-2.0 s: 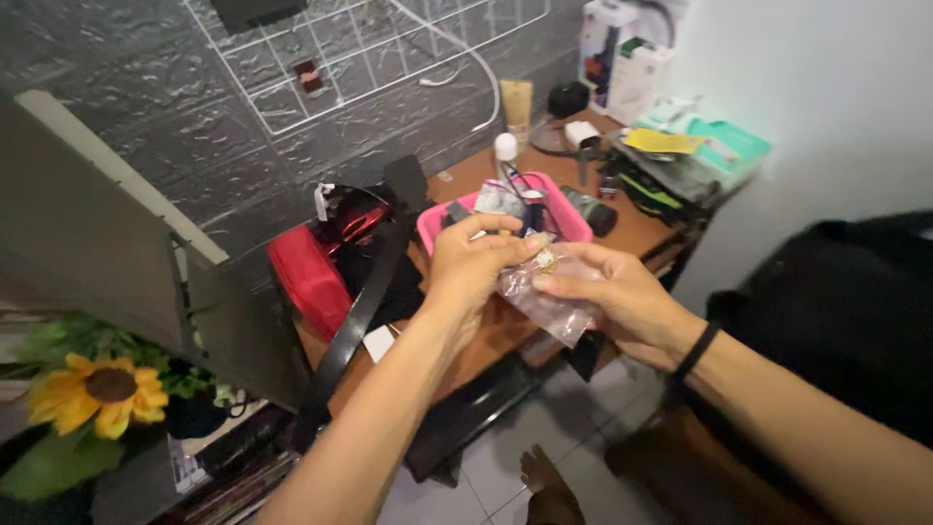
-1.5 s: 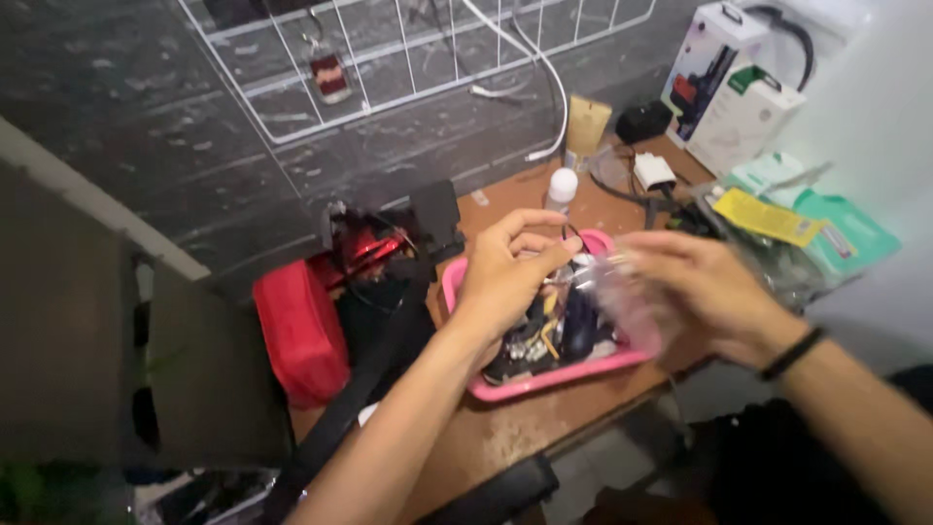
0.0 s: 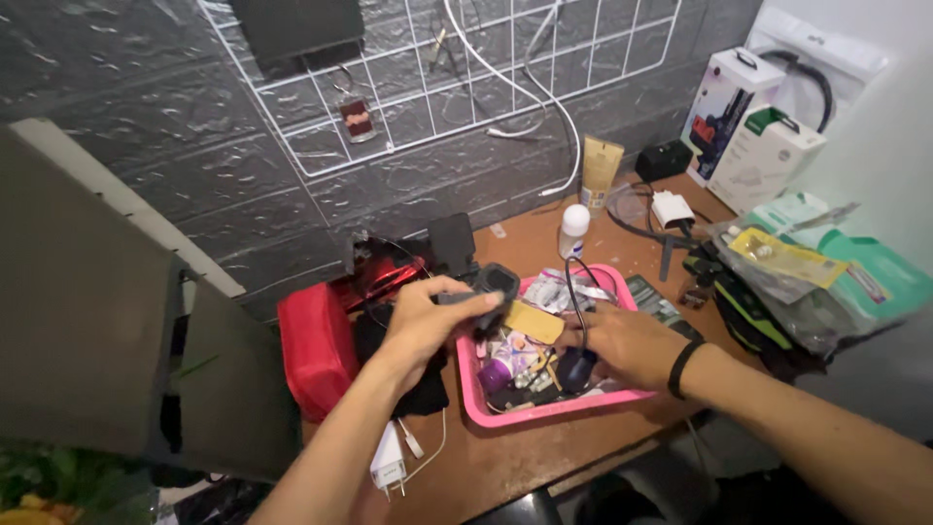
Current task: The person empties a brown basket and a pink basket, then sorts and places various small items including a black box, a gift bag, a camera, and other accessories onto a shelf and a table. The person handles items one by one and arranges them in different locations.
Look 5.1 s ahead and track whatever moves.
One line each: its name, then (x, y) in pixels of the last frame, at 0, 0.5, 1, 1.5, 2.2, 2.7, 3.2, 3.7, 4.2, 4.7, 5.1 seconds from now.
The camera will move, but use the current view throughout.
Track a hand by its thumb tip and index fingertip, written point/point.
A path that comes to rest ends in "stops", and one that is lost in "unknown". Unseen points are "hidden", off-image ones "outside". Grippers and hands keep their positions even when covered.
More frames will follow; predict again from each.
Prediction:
dark blue roll-on bottle: (577, 360) (621, 300) (662, 292) (751, 304) (743, 207) (769, 205) (773, 207) (776, 207) stops
dark gray plastic mount: (487, 293) (431, 241) (594, 249) (693, 277) (730, 245) (752, 248) (751, 248) (753, 252) stops
white tube with purple cap: (510, 362) (510, 362) (510, 362) (510, 362) (514, 349) (522, 342) (529, 336) (498, 279) (533, 341) (545, 360) (545, 360)
small yellow card: (534, 321) (534, 321) (534, 321) (534, 321) (534, 321) (534, 321) (539, 297) (548, 294) stops
left hand: (491, 302)/(480, 303) (399, 245)/(422, 244) (602, 284)/(574, 269) (691, 323)/(664, 229) (519, 368)/(513, 336) (513, 379)/(510, 328) (511, 357)/(525, 329) (489, 295)/(506, 275) (514, 361)/(527, 326) (554, 363)/(544, 280) (561, 363)/(537, 283)
right hand: (595, 382)/(551, 346) (628, 290)/(615, 275) (706, 218)/(646, 251) (752, 255)/(727, 256) (729, 246)/(759, 205) (731, 243)/(771, 212) (735, 245)/(775, 215) (738, 244)/(778, 212) stops

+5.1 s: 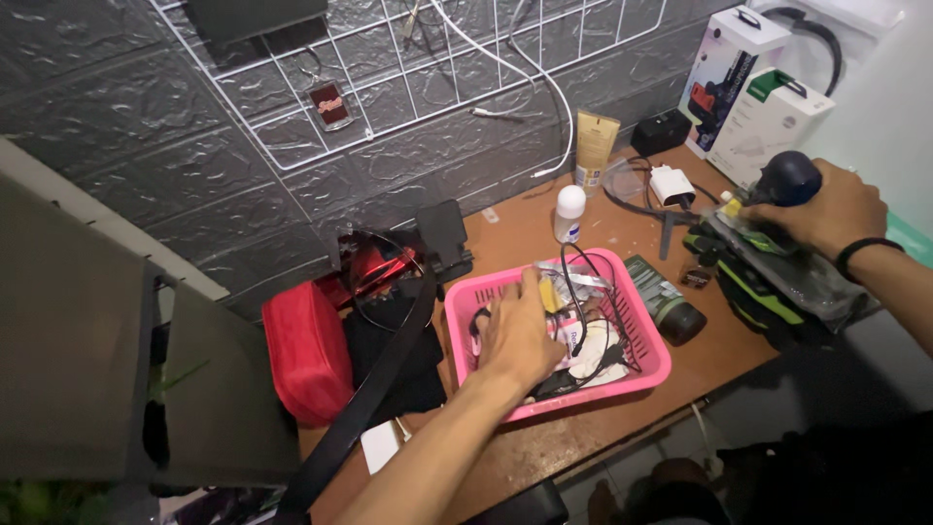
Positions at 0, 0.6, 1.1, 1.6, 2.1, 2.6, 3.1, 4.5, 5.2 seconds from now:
dark blue roll-on bottle: (787, 181) (788, 182) (791, 182) (787, 179) (792, 179) (795, 176) (792, 174) (808, 166) (799, 181)
dark gray plastic mount: (764, 229) (766, 230) (768, 230) (768, 228) (771, 228) (773, 224) (774, 225) (787, 209) (785, 225)
flat pink and white packet: hidden hidden hidden hidden (551, 299) (538, 300) (541, 310) (548, 365) (559, 376)
silver foil blister pack: (566, 286) (566, 286) (566, 286) (583, 299) (552, 281) (533, 262) (532, 275) (545, 311) (505, 328)
small yellow card: (548, 295) (544, 310) (554, 305) (513, 357) (513, 357) (513, 357) (513, 357) hidden hidden
left hand: (561, 355)/(533, 273) (555, 378)/(554, 357) (552, 347)/(535, 287) (555, 345)/(562, 291) (547, 304)/(539, 276) (538, 279)/(524, 285) (527, 277)/(518, 279) (531, 310)/(523, 268) (550, 386)/(552, 351)
right hand: (744, 220)/(789, 190) (745, 220)/(791, 195) (747, 218)/(793, 191) (747, 216)/(789, 186) (749, 218)/(795, 185) (752, 216)/(795, 183) (758, 214)/(802, 181) (771, 205)/(811, 179) (767, 221)/(809, 198)

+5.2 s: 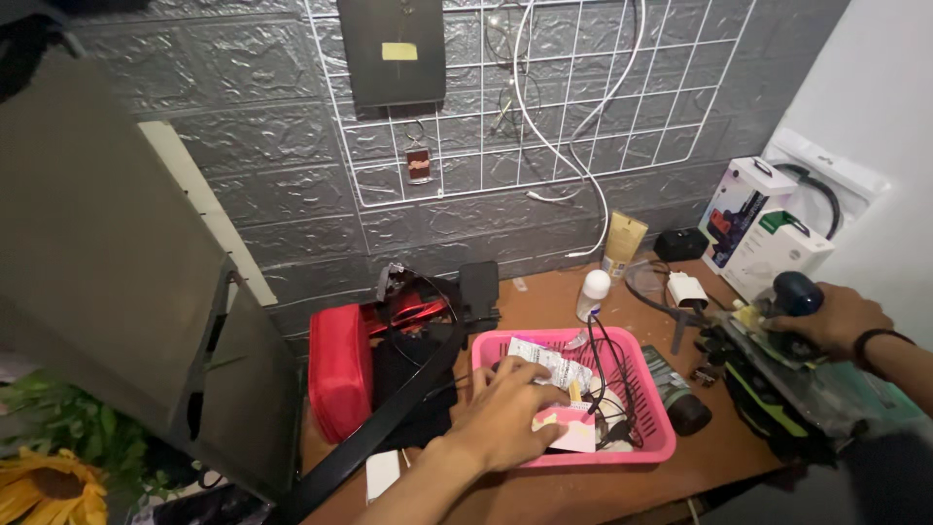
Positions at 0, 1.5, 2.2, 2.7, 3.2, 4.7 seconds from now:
dark blue roll-on bottle: (795, 295) (578, 355) (605, 337) (588, 369) (642, 366) (543, 284)
dark gray plastic mount: (781, 332) (594, 399) (598, 387) (597, 400) (617, 393) (617, 393)
flat pink and white packet: (567, 430) (543, 403) (536, 405) (539, 409) (538, 406) (549, 399)
left hand: (559, 437)/(563, 405) (537, 436)/(532, 394) (533, 435)/(532, 398) (536, 435)/(532, 400) (533, 435)/(536, 389) (542, 435)/(534, 389)
right hand: (765, 326)/(804, 312) (572, 385)/(585, 347) (601, 370)/(610, 334) (606, 408)/(601, 381) (640, 400)/(648, 386) (543, 311)/(533, 277)

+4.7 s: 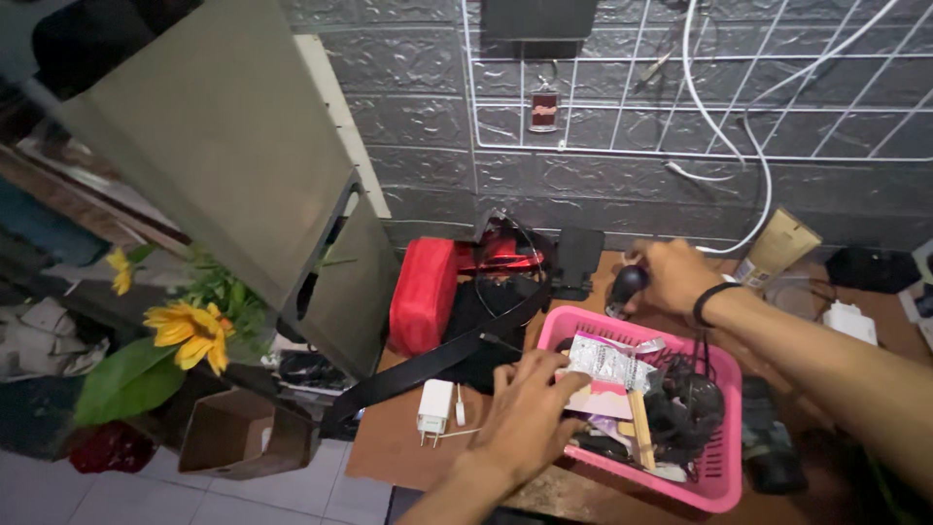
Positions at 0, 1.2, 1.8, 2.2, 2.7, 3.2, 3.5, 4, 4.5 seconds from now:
dark blue roll-on bottle: (627, 287) (652, 300) stops
flat pink and white packet: (599, 398) (594, 407) (500, 313) (349, 86) hidden hidden hidden (570, 184) (622, 287)
left hand: (578, 430)/(585, 383) (576, 440)/(572, 374) (496, 352)/(465, 288) (341, 197)/(318, 75) (346, 199)/(349, 128) (464, 203)/(476, 160) outside (489, 166)/(506, 158) (589, 304)/(580, 279)
right hand: (631, 300)/(633, 259) (736, 310)/(754, 293) (784, 306)/(795, 287) (659, 207)/(671, 206) (585, 286)/(592, 284) (618, 281)/(620, 274) (589, 249)/(595, 246) (626, 139)/(550, 210) (619, 282)/(617, 270)

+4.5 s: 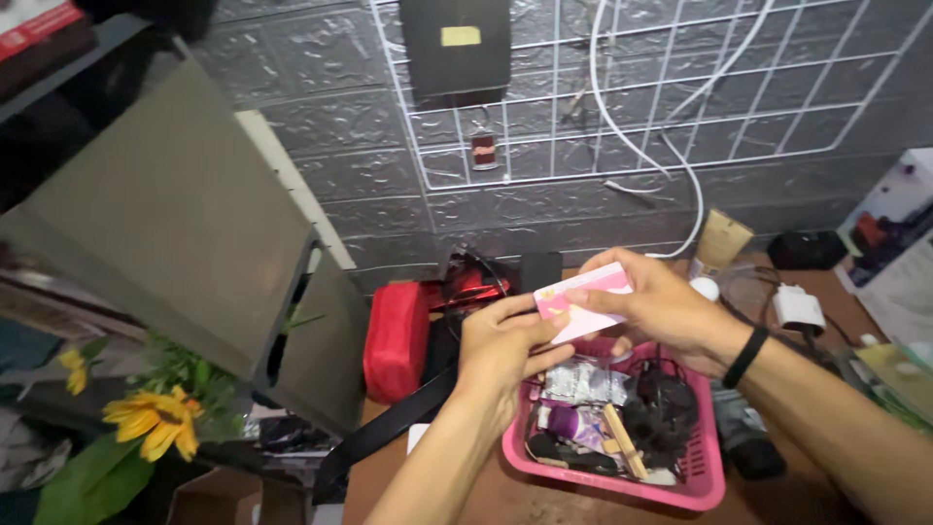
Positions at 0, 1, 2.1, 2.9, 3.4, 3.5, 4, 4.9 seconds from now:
flat pink and white packet: (585, 300) (591, 329) (588, 355) (184, 231) outside outside outside outside
left hand: (555, 320)/(546, 297) (553, 312)/(569, 311) (565, 310)/(562, 328) (91, 168)/(157, 207) outside outside outside outside
right hand: (580, 296)/(579, 284) (623, 345)/(607, 316) (593, 329)/(586, 333) (135, 204)/(147, 195) outside outside outside outside

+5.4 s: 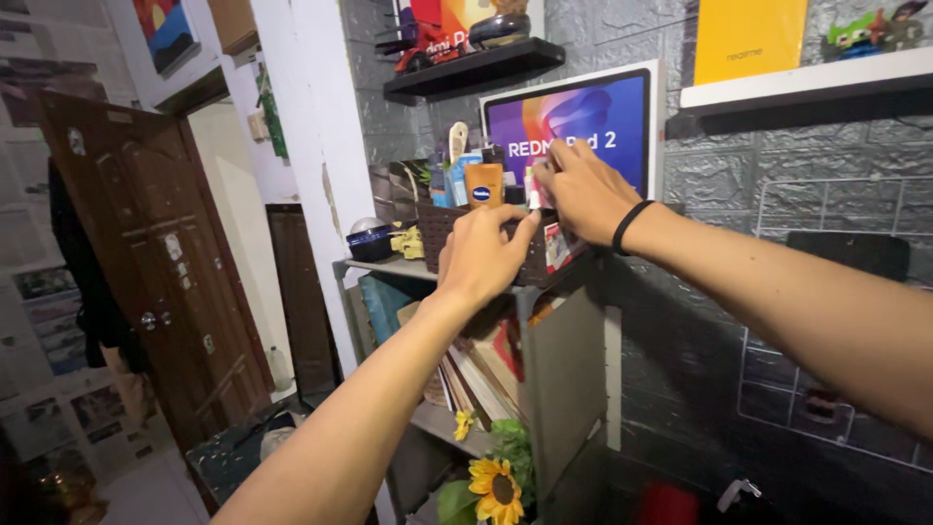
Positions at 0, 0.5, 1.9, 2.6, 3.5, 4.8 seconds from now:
flat pink and white packet: (544, 187) (564, 207) hidden hidden hidden hidden
left hand: (537, 218)/(527, 219) (622, 261)/(608, 263) outside outside outside outside
right hand: (553, 199)/(543, 176) (614, 246)/(606, 221) outside outside outside outside

